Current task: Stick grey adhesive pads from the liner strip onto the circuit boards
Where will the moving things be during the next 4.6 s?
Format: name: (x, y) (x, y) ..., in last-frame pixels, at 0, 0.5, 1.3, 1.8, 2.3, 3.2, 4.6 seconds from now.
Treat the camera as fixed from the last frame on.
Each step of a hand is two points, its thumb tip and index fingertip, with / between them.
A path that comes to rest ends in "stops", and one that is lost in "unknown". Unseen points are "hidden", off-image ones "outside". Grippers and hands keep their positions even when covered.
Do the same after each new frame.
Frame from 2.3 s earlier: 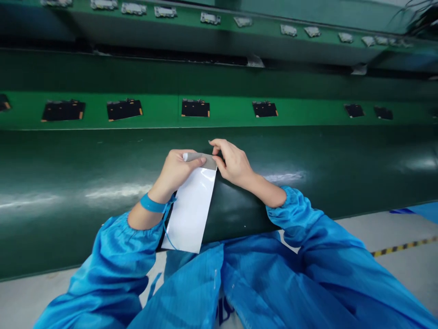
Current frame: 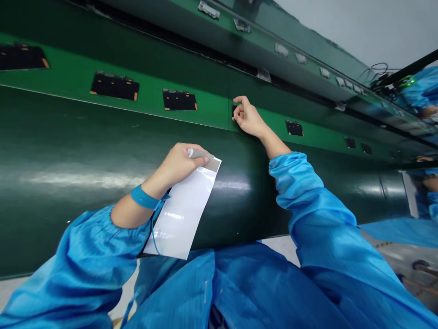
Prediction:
right hand: (229, 117)/(230, 103) (238, 121)/(236, 107) (206, 113)/(205, 115) (210, 114)/(209, 119) (219, 117)/(219, 121) (229, 122)/(234, 121) (244, 127)/(249, 124)

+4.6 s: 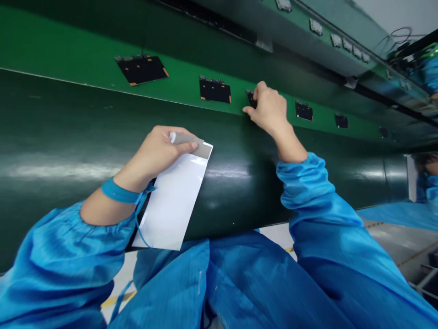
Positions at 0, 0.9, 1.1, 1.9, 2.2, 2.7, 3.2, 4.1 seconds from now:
right hand: (240, 108)/(245, 104) (205, 139)/(202, 137) (204, 142)/(198, 140) (244, 104)/(240, 97) (249, 105)/(245, 99) (242, 102)/(248, 88) (220, 101)/(221, 102) (239, 110)/(239, 108)

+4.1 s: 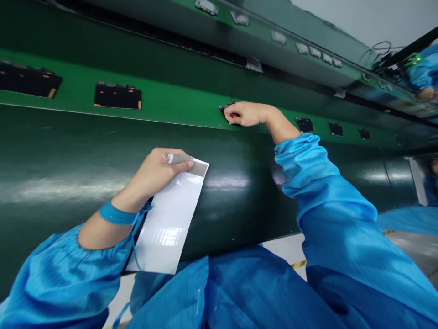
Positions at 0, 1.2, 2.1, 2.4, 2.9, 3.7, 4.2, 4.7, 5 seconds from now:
left hand: (198, 164)/(192, 166) (196, 164)/(191, 165) (195, 161)/(186, 170) (194, 161)/(185, 170) (193, 162)/(190, 169) (193, 163)/(191, 169) (193, 163)/(191, 169) (190, 162)/(185, 173) (191, 162)/(189, 171)
right hand: (234, 125)/(234, 124) (233, 129)/(233, 127) (195, 154)/(192, 151) (196, 150)/(192, 149) (188, 113)/(179, 97) (200, 119)/(192, 104) (188, 106)/(192, 95) (166, 113)/(166, 112) (173, 113)/(173, 111)

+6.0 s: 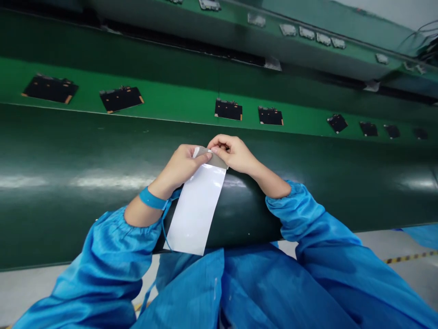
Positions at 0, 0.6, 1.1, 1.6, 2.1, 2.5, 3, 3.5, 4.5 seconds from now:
white liner strip with grey adhesive pads: (196, 203) (200, 201) (199, 201) (196, 203) (192, 208) stops
left hand: (216, 156)/(210, 163) (218, 158)/(213, 164) (217, 158)/(209, 164) (215, 158)/(207, 166) (212, 158)/(205, 167) (213, 158)/(198, 166) (213, 159)/(204, 167) (212, 159)/(204, 167) (212, 160)/(200, 167)
right hand: (212, 149)/(208, 151) (210, 154)/(212, 151) (214, 151)/(211, 144) (214, 147)/(208, 138) (167, 115)/(153, 104) (175, 108)/(163, 96) (180, 107)/(170, 97) (192, 108)/(183, 101) (158, 109)/(161, 109)

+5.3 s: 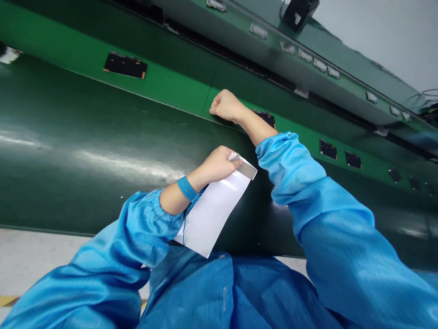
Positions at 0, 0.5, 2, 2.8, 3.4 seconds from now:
white liner strip with grey adhesive pads: (215, 206) (216, 203) (222, 200) (214, 205) (215, 206)
left hand: (243, 164)/(231, 168) (243, 161)/(234, 167) (245, 160)/(236, 167) (244, 162)/(238, 174) (243, 163)/(242, 173)
right hand: (209, 113)/(213, 112) (224, 120)/(232, 123) (242, 152)/(241, 146) (182, 96)/(180, 82) (193, 103)/(188, 90)

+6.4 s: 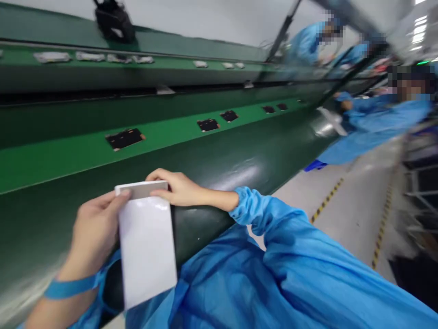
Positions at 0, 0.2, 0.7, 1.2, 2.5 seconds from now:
white liner strip with grey adhesive pads: (147, 245) (155, 248) (152, 258) (154, 258) (147, 238)
right hand: (147, 195)/(146, 185) (154, 203)/(152, 194) (156, 206)/(159, 208) (159, 207)/(159, 209) (154, 188)/(162, 186)

